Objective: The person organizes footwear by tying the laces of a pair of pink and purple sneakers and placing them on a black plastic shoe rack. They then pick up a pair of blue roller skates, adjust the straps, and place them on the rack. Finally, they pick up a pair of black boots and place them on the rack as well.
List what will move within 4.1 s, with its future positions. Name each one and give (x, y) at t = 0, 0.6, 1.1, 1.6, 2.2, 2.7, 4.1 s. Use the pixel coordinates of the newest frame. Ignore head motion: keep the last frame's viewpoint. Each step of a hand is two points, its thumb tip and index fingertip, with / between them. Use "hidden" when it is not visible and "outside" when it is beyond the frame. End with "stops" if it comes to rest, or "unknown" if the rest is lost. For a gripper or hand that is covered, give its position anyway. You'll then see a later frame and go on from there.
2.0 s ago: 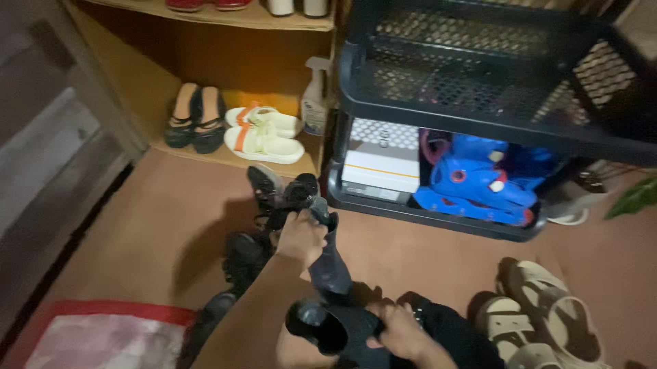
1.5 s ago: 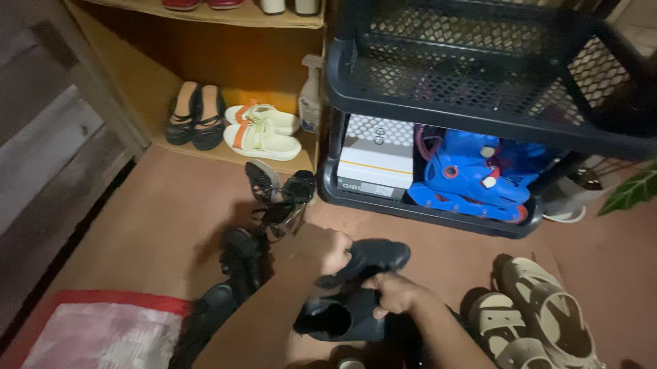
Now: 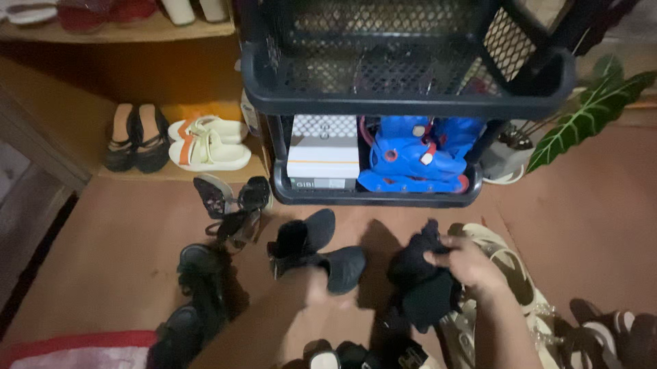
black ankle boot: (331, 270) (374, 273) (380, 218) (387, 230) (361, 224) (407, 217) (438, 193)
black cloth: (423, 279) (535, 252) (551, 285) (499, 225) (518, 281) (637, 275) hidden
left hand: (331, 292)/(329, 283) (378, 263)/(377, 248) (345, 197)/(359, 195) (388, 207)/(409, 217) (355, 227)/(355, 231) (337, 200)/(362, 206) (413, 271)/(411, 224)
right hand: (426, 260)/(425, 253) (417, 203)/(441, 186) (458, 226)/(461, 216) (424, 230)/(421, 217) (454, 219)/(437, 209) (466, 219)/(487, 211) (456, 235)/(416, 217)

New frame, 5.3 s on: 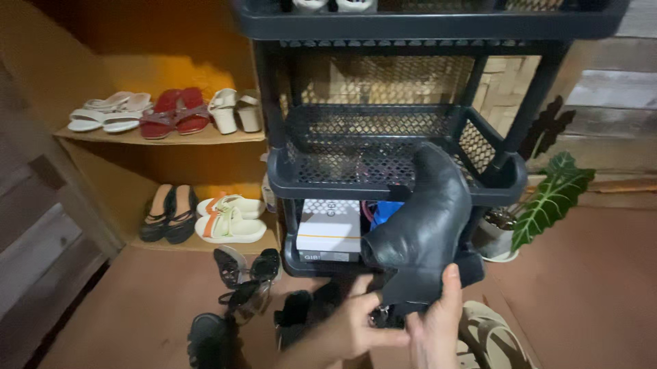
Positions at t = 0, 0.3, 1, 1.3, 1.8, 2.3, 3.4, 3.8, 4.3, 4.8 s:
black ankle boot: (426, 225) (427, 222) (415, 227) (388, 219) (376, 211) (362, 211) (401, 178) (360, 113) (325, 137) (348, 139)
black cloth: (395, 316) (398, 310) (373, 305) (372, 325) (412, 288) (453, 340) hidden hidden hidden hidden
left hand: (397, 338)/(397, 295) (388, 301)/(387, 299) (361, 282)/(347, 262) (382, 299)/(381, 292) (347, 262)/(344, 252) (346, 251)/(337, 241) (323, 193)/(320, 177) (336, 192)/(323, 186) (336, 195)/(324, 182) (338, 194)/(325, 178)
right hand: (452, 267)/(441, 252) (449, 257)/(440, 241) (444, 252)/(419, 237) (425, 252)/(387, 251) (431, 251)/(426, 247) (443, 297)/(458, 261) (397, 242)/(427, 225) (358, 156)/(380, 140) (317, 149)/(339, 121) (335, 149)/(375, 132)

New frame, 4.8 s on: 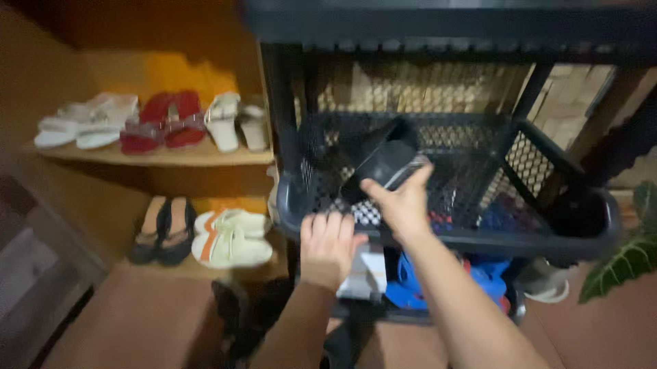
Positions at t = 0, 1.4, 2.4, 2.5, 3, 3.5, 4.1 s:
black ankle boot: (378, 164) outside outside outside outside stops
left hand: (368, 240)/(351, 218) outside outside outside outside outside outside
right hand: (364, 180)/(414, 156) outside outside/(452, 365) outside outside outside outside/(393, 345)

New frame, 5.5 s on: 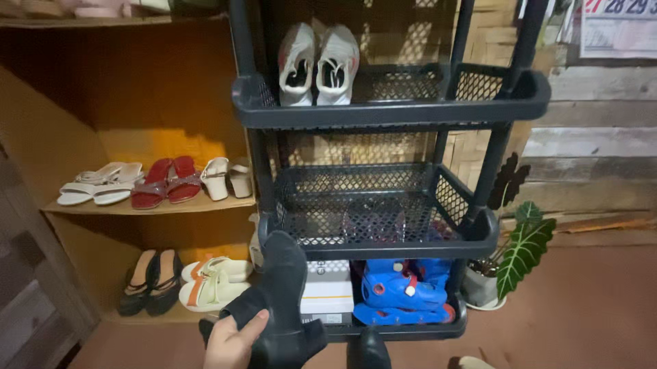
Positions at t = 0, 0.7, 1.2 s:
black ankle boot: (368, 351) (425, 276) (505, 107)
black ankle boot: (277, 305) (356, 270) (414, 134)
left hand: (267, 315)/(262, 316) (352, 269)/(354, 270) (407, 261)/(450, 183)
right hand: outside (431, 301)/(436, 290) (512, 224)/(533, 203)

